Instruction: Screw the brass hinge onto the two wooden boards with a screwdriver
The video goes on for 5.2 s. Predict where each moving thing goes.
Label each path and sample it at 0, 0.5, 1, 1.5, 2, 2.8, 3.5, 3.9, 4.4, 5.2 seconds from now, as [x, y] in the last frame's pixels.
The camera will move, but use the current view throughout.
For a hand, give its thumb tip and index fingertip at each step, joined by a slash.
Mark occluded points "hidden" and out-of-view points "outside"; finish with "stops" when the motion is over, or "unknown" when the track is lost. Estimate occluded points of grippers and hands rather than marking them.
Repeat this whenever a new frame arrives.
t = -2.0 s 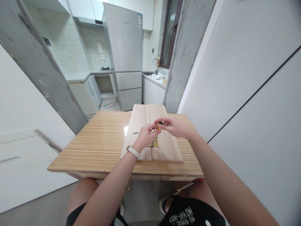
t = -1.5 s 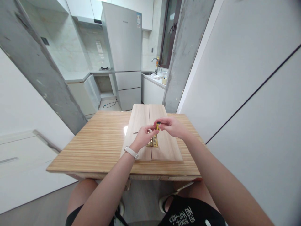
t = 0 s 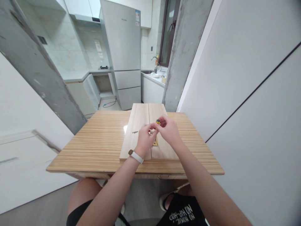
small dark screw: [134, 132] [134, 132] [134, 132] [134, 132] [134, 132] [134, 132] [134, 132] [134, 132] [134, 132] [142, 137]
left hand: [158, 130]/[158, 127] [158, 130]/[159, 128] [158, 130]/[160, 129] [158, 130]/[160, 128] [159, 130]/[161, 130] [159, 131]/[160, 130] [159, 129]/[159, 131] [158, 130]/[160, 127] [132, 130]/[133, 128] [143, 137]/[146, 138]

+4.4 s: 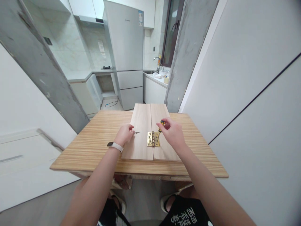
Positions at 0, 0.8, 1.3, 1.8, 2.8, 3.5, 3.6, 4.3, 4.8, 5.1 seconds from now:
yellow and black screwdriver: [161, 128] [160, 124] [165, 131] [159, 130] [154, 129] [153, 129] [152, 128] [150, 128] stops
small dark screw: [136, 132] [144, 137] [149, 141] stops
left hand: [134, 131]/[135, 129] [144, 138]/[147, 139] [148, 142]/[151, 142] stops
right hand: [158, 123]/[160, 123] [158, 122]/[158, 118] [164, 130]/[164, 125] [157, 129]/[157, 124] [155, 127]/[153, 122] [154, 126]/[152, 121] [153, 127]/[150, 120] [153, 118]/[146, 121] [147, 120]/[147, 123] [145, 120]/[149, 123]

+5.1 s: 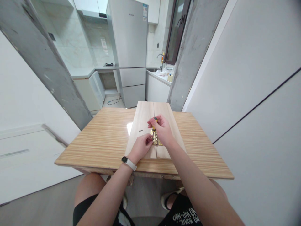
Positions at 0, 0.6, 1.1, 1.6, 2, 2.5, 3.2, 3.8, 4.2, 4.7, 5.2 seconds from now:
left hand: [152, 142]/[155, 139] [152, 141]/[155, 139] [153, 141]/[156, 140] [153, 142]/[156, 141] [153, 142]/[155, 141] [151, 137]/[152, 133] [156, 130]/[158, 127] [156, 130]/[159, 127] [157, 131]/[157, 127] [157, 129]/[156, 127] [157, 129]/[158, 129]
right hand: [151, 118]/[154, 121] [156, 115]/[153, 119] [153, 117]/[154, 119] [157, 116]/[152, 120] [154, 118]/[151, 122] [151, 120]/[153, 121] [154, 124]/[151, 117] [156, 122]/[151, 124] [153, 121]/[153, 125] [153, 119]/[156, 123] [151, 121]/[157, 124]

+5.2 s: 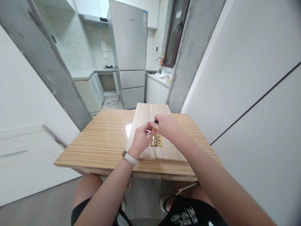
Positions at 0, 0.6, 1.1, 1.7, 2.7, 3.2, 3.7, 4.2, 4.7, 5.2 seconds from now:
right hand: [150, 122]/[156, 124] [154, 124]/[151, 126] [148, 123]/[152, 126] [154, 118]/[156, 124] [155, 125]/[151, 126] [150, 124]/[156, 127] [154, 120]/[157, 127] [153, 126]/[148, 125] [154, 125]/[149, 123] [153, 124]/[151, 123]

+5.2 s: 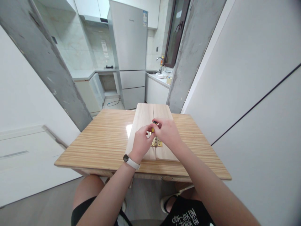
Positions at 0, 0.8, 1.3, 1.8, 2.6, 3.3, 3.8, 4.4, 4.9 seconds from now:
left hand: [155, 132]/[156, 128] [155, 132]/[158, 130] [153, 134]/[156, 128] [156, 132]/[157, 130] [155, 134]/[158, 129] [157, 133]/[159, 133] [154, 135]/[155, 129] [156, 132]/[158, 130] [155, 132]/[159, 131]

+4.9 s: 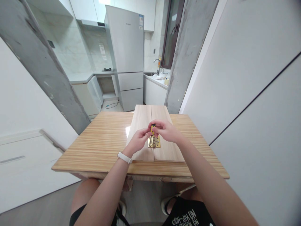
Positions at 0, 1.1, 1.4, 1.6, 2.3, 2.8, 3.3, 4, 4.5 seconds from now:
left hand: [153, 133]/[157, 132] [155, 135]/[159, 135] [154, 134]/[158, 134] [153, 135]/[156, 130] [154, 135]/[155, 134] stops
right hand: [151, 129]/[148, 129] [153, 129]/[146, 126] [151, 128]/[149, 127] [151, 128]/[150, 128] [149, 126]/[151, 127] [142, 118]/[152, 129] [141, 118]/[146, 130] [151, 115]/[151, 127] [142, 120]/[153, 131]

